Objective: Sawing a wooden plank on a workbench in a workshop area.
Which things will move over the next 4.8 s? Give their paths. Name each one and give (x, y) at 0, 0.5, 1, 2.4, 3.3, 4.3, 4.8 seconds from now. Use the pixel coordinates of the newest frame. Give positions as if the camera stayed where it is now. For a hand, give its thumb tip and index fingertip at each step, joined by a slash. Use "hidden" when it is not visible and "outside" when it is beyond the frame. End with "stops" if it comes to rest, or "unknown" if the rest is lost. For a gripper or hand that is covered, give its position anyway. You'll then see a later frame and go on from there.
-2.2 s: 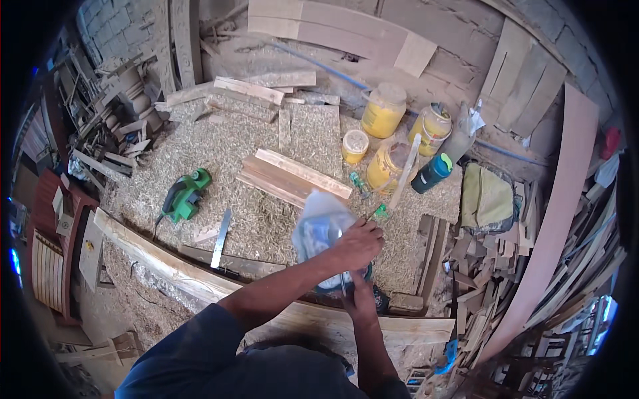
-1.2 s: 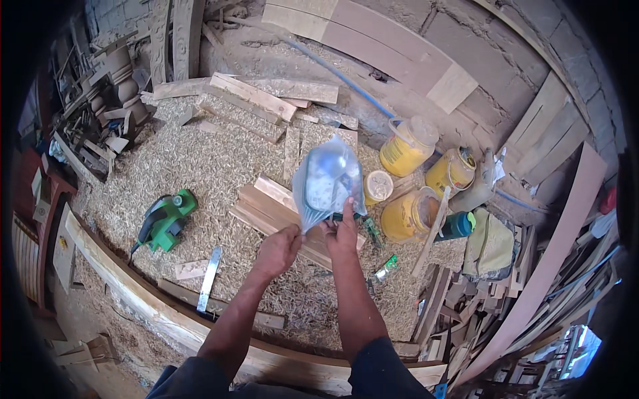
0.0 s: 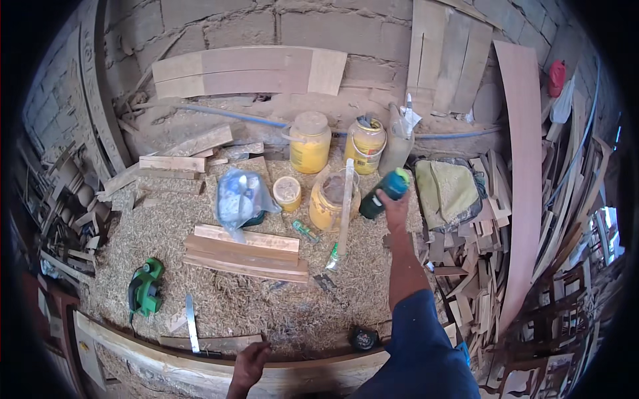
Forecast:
teal water bottle: (382, 196) (468, 343) hidden outside hidden hidden hidden
teal bottle lid with lime green flip cap: (397, 181) (538, 322) hidden outside hidden hidden hidden
left hand: (264, 350)/(265, 346) (239, 348)/(243, 345) outside outside outside outside outside
right hand: (379, 189)/(396, 180) (491, 332)/(477, 284) unknown

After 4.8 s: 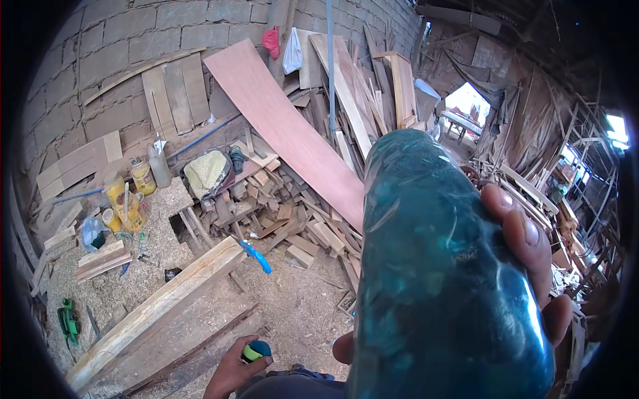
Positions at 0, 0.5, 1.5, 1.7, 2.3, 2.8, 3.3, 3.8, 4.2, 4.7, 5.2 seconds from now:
teal water bottle: (444, 274) (443, 262) (458, 259) (463, 260) (473, 288) (482, 309) (400, 320) (316, 318) (304, 343) (275, 342) (227, 327)
teal bottle lid with lime green flip cap: (257, 352) (255, 352) (257, 351) (257, 352) (257, 357) (257, 359) (244, 356) (248, 324) (283, 332) (250, 327) (205, 301)
left hand: (270, 359)/(259, 337) (267, 358)/(259, 338) (266, 358)/(259, 338) (267, 358)/(259, 337) (268, 365)/(259, 342) (268, 366)/(260, 344) (261, 367)/(243, 340) (266, 341)/(245, 306) (293, 351)/(285, 316) (261, 324)/(247, 326) (206, 302)/(211, 296)
right hand: (339, 317)/(490, 190) (340, 311)/(489, 176) (343, 313)/(508, 157) (343, 319)/(515, 158) (347, 352)/(573, 169) (343, 365)/(590, 158) (315, 360)/(461, 225) (301, 343)/(321, 294) (293, 362)/(304, 318) (261, 354)/(271, 316) (215, 335)/(228, 300)

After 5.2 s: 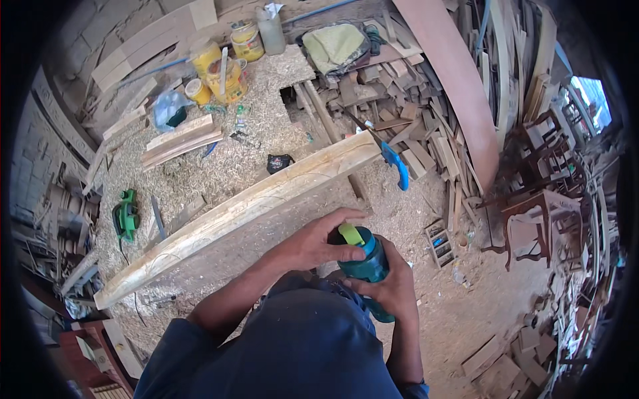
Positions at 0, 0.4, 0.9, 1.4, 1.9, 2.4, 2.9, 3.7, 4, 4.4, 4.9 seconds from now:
teal water bottle: (369, 274) (358, 227) (338, 167) (314, 139) (301, 72) (286, 54) (273, 60) stops
teal bottle lid with lime green flip cap: (353, 239) (336, 204) (304, 149) (279, 124) (304, 48) (290, 37) hidden hidden hidden hidden hidden
hand saw with blue handle: (387, 153) (387, 153) (387, 153) (387, 153) (387, 153) hidden hidden (382, 148) (379, 144) stops
left hand: (362, 247)/(360, 229) (347, 191)/(325, 202) (289, 119)/(309, 134) (252, 103)/(271, 108) (256, 185)/(243, 180) (268, 189)/(263, 190) (265, 183)/(262, 189) (261, 186)/(257, 191) (265, 184)/(253, 181) (364, 167)/(346, 134) (356, 170)/(342, 136)
right hand: (348, 281)/(375, 235) (338, 242)/(358, 195) (323, 186)/(326, 138) (303, 158)/(293, 127) (299, 69)/(301, 58) (290, 60)/(283, 50) (253, 85)/(256, 74) (401, 172)/(406, 171) (397, 167)/(397, 167) (392, 166)/(392, 165) (390, 167)/(388, 160)

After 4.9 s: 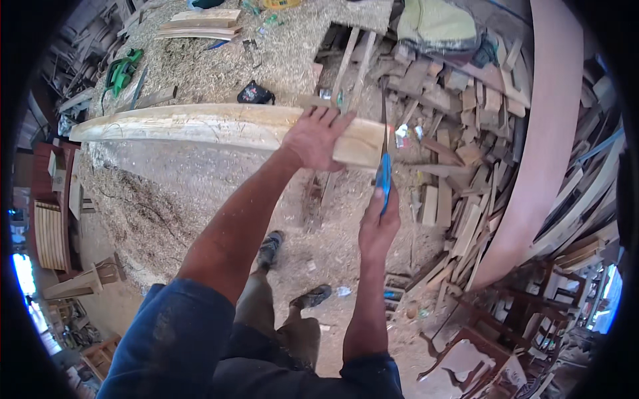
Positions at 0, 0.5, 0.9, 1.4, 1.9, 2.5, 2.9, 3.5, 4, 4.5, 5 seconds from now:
hand saw with blue handle: (385, 155) (386, 169) (385, 155) (383, 174) (379, 186) (384, 171) (379, 196) (382, 170) (387, 162) (384, 171) (385, 162)
right hand: (376, 196)/(384, 184) (383, 222)/(384, 206) (381, 205)/(381, 193) (376, 216)/(373, 211) (369, 231)/(377, 218) (375, 213)/(376, 202) (372, 241)/(371, 231) (372, 213)/(373, 205) (381, 201)/(378, 196) (375, 215)/(377, 204) (376, 211)/(377, 201)

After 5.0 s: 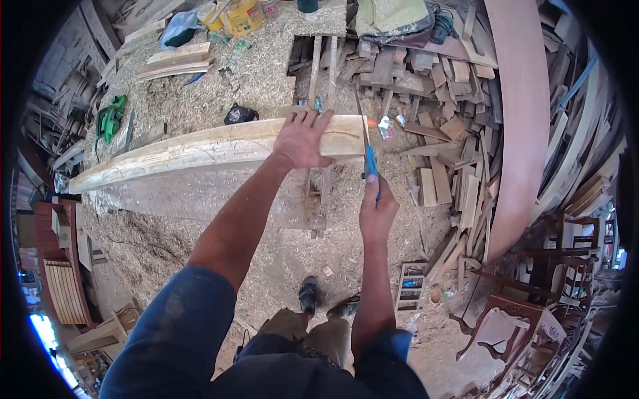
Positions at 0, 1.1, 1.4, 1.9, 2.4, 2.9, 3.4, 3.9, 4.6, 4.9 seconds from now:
hand saw with blue handle: (367, 146) (369, 171) (367, 176) (367, 169) (368, 154) (368, 155) (369, 155) (368, 157) (370, 185) (367, 192)
right hand: (372, 195)/(372, 187) (373, 231)/(374, 219) (369, 221)/(372, 211) (371, 211)/(371, 201) (374, 195)/(371, 195) (375, 196)/(372, 198) (375, 190)/(373, 193) (373, 195)/(370, 195) (379, 234)/(374, 228) (369, 235)/(370, 225)

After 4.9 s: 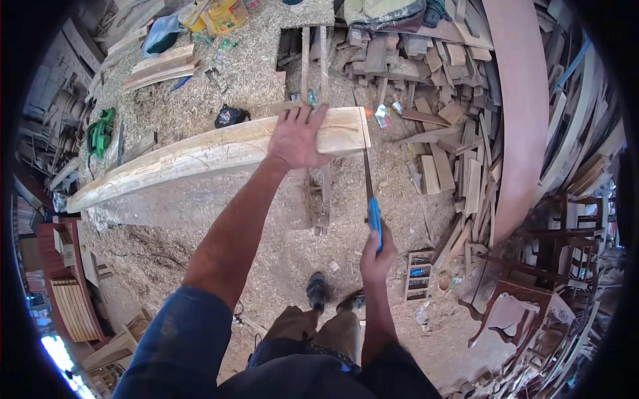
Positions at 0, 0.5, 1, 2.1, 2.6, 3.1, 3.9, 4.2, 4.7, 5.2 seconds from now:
hand saw with blue handle: (369, 187) (353, 211) (367, 137) (368, 144) (368, 139) (367, 145) (372, 223) (371, 178) (369, 164) (370, 168)
right hand: (375, 232)/(374, 221) (363, 261)/(371, 244) (376, 176)/(372, 177) (376, 195)/(374, 188) (375, 200)/(375, 189) (375, 193)/(374, 188) (380, 262)/(381, 246) (379, 230)/(377, 220) (374, 217)/(374, 204) (372, 217)/(375, 204)

